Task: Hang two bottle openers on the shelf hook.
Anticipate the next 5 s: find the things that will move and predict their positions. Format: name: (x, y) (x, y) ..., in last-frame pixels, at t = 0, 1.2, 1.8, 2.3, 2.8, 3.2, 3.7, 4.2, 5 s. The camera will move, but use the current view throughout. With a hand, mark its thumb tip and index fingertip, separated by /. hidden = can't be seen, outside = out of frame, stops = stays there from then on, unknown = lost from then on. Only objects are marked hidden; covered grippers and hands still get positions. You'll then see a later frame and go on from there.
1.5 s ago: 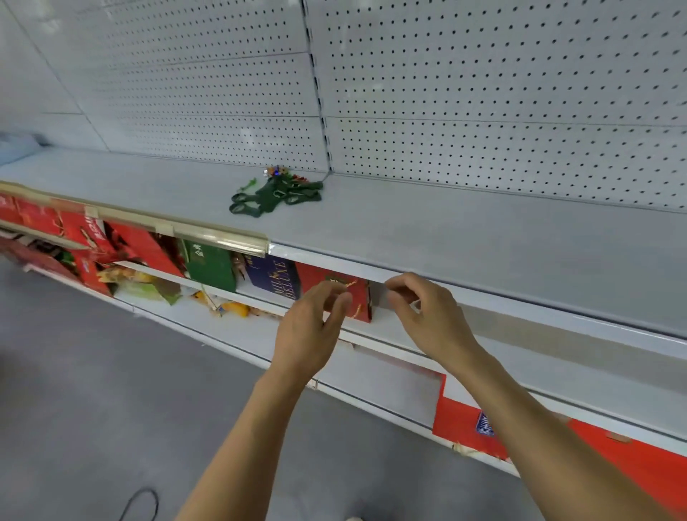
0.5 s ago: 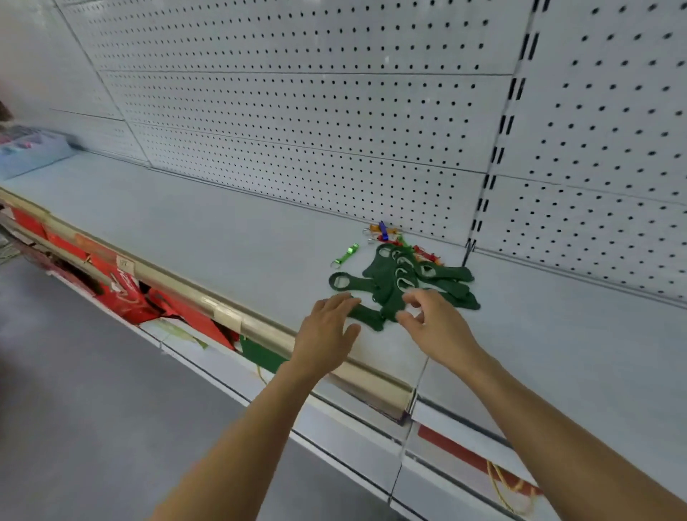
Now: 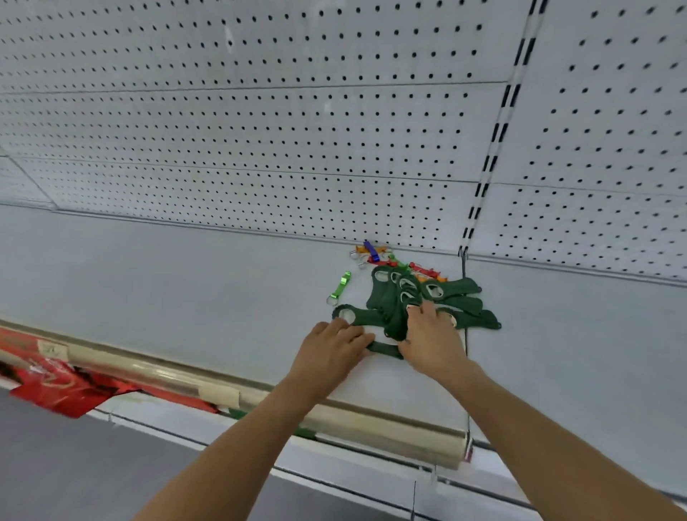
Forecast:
green bottle opener: (379, 348) outside outside hidden hidden hidden hidden hidden hidden
green bottle opener: (404, 312) outside hidden hidden hidden hidden hidden hidden hidden
left hand: (366, 349)/(365, 345) outside outside unknown
right hand: (403, 337)/(412, 318) outside unknown

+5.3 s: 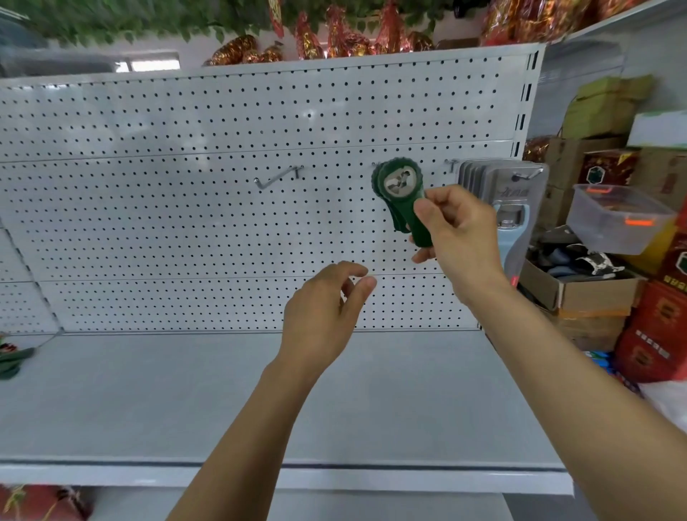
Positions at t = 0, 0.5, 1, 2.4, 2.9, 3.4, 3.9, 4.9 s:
green bottle opener: outside outside outside outside outside outside outside (226, 382)
green bottle opener: hidden hidden hidden outside outside outside outside (159, 382)
left hand: (370, 275)/(368, 270) (356, 301)/(352, 294) (307, 392)/(299, 378) outside outside outside outside (195, 371)/(194, 371)
right hand: (422, 202)/(418, 203) (412, 207)/(408, 212) (331, 376)/(327, 365) outside outside/(1, 369) outside outside (236, 388)/(229, 395)

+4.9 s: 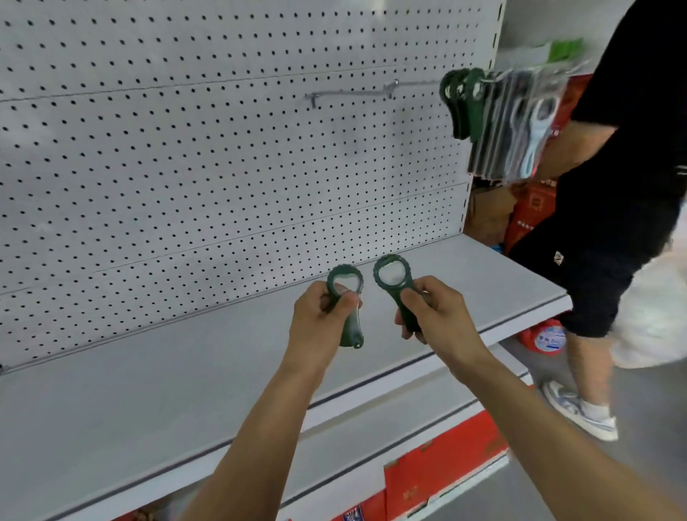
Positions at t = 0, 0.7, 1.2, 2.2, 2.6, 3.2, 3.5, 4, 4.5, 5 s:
green bottle opener: (399, 288) (499, 122) (504, 94) (490, 96) (490, 96) hidden hidden hidden hidden hidden
green bottle opener: (348, 305) (430, 187) (455, 161) (470, 157) (506, 132) (503, 99) (487, 107) stops
left hand: (352, 295)/(349, 296) (426, 179)/(418, 186) (442, 154)/(440, 159) (456, 155)/(448, 159) (490, 133)/(487, 135) (486, 176)/(469, 166) (479, 204)/(461, 194) (473, 278)/(451, 272) (371, 423)/(345, 414) outside
right hand: (408, 291)/(402, 299) (499, 134)/(493, 133) (507, 104)/(501, 105) (473, 145)/(460, 166) (495, 150)/(491, 149) (500, 111)/(496, 112) (485, 117)/(480, 122) (479, 260)/(467, 257) (378, 410)/(361, 397) outside

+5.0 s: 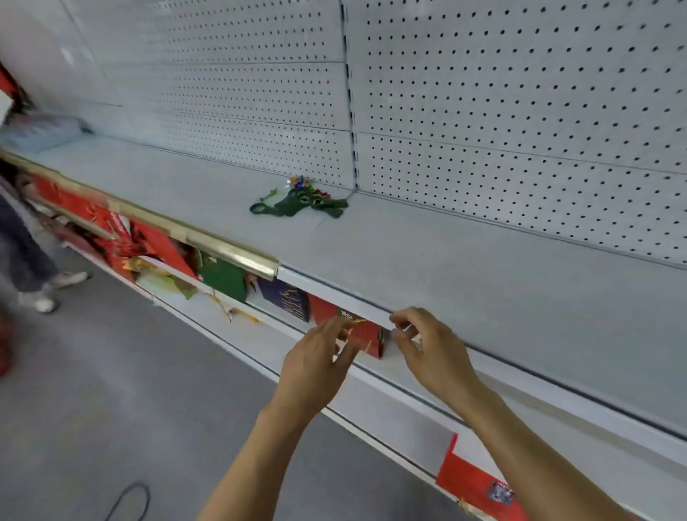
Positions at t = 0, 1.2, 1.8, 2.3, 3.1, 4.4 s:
green bottle opener: hidden (322, 199) (334, 202) (391, 291) outside hidden
green bottle opener: hidden (303, 198) (304, 213) (350, 297) outside hidden
left hand: (362, 337)/(357, 323) (304, 203)/(296, 199) (303, 222)/(303, 220) (352, 310)/(355, 310) outside unknown
right hand: (394, 331)/(390, 319) (324, 207)/(333, 201) (343, 212)/(343, 221) (398, 303)/(397, 310) outside unknown

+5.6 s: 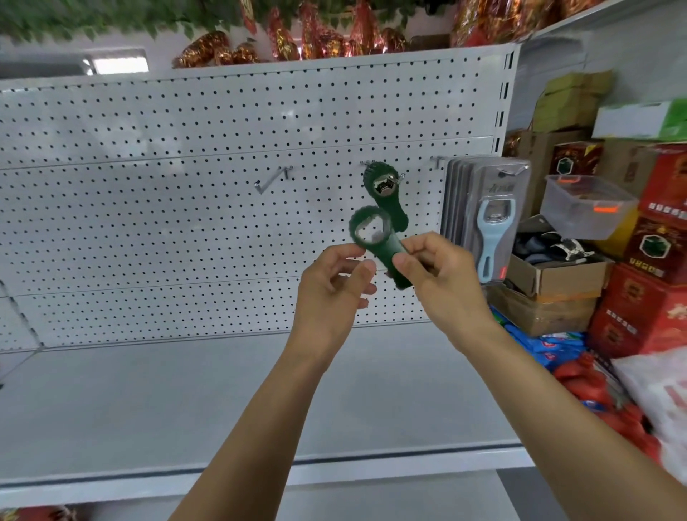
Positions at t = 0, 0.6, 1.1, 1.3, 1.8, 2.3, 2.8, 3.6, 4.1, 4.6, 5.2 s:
green bottle opener: (381, 244) (399, 204) (391, 203) stops
green bottle opener: outside outside outside outside outside outside outside outside outside (3, 473) (266, 470)
green bottle opener: outside outside outside outside outside outside outside outside outside outside (196, 480)
left hand: (368, 262)/(367, 251) (355, 317)/(353, 299) (344, 349)/(337, 330) (322, 385)/(313, 366) outside/(140, 502) outside outside outside outside outside (193, 469)/(187, 491)
right hand: (398, 256)/(395, 256) (414, 215)/(412, 213) (397, 270)/(391, 275) (356, 356)/(350, 352) (169, 511)/(171, 496) outside outside outside outside outside (262, 484)/(261, 488)

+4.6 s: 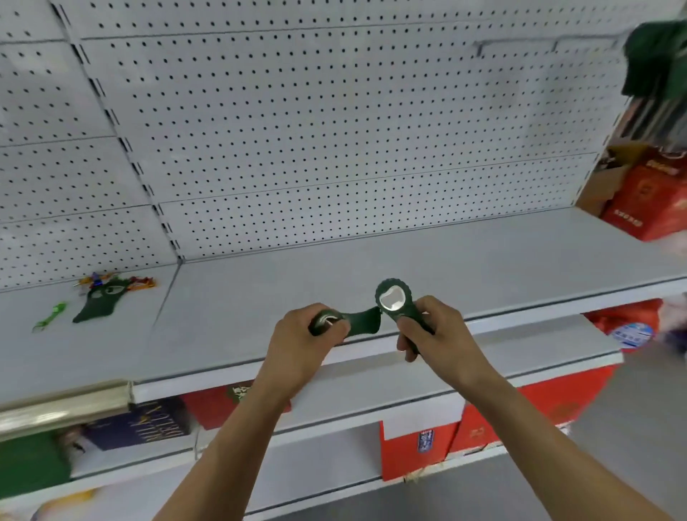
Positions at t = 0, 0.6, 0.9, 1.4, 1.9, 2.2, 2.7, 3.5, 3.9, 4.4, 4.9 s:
green bottle opener: (401, 308) (660, 265) (666, 186) outside outside (670, 63) (662, 65) hidden hidden hidden hidden
green bottle opener: (345, 322) (596, 282) (607, 207) (627, 139) (640, 130) (637, 127) (646, 131) outside (674, 65) (654, 68) (654, 68)
left hand: (346, 323)/(346, 329) (603, 272)/(603, 287) (617, 190)/(613, 201) (641, 122)/(627, 124) (660, 109)/(644, 103) (661, 106)/(644, 99) (669, 110)/(656, 103) (670, 139)/(651, 137) (662, 145)/(643, 142) (652, 155)/(634, 153) (601, 253)/(576, 249)
right hand: (403, 320)/(404, 322) (664, 273)/(662, 276) (670, 193)/(673, 194) outside outside (677, 69)/(678, 68) (665, 107)/(651, 113) outside outside (673, 110)/(662, 117) (612, 251)/(595, 243)

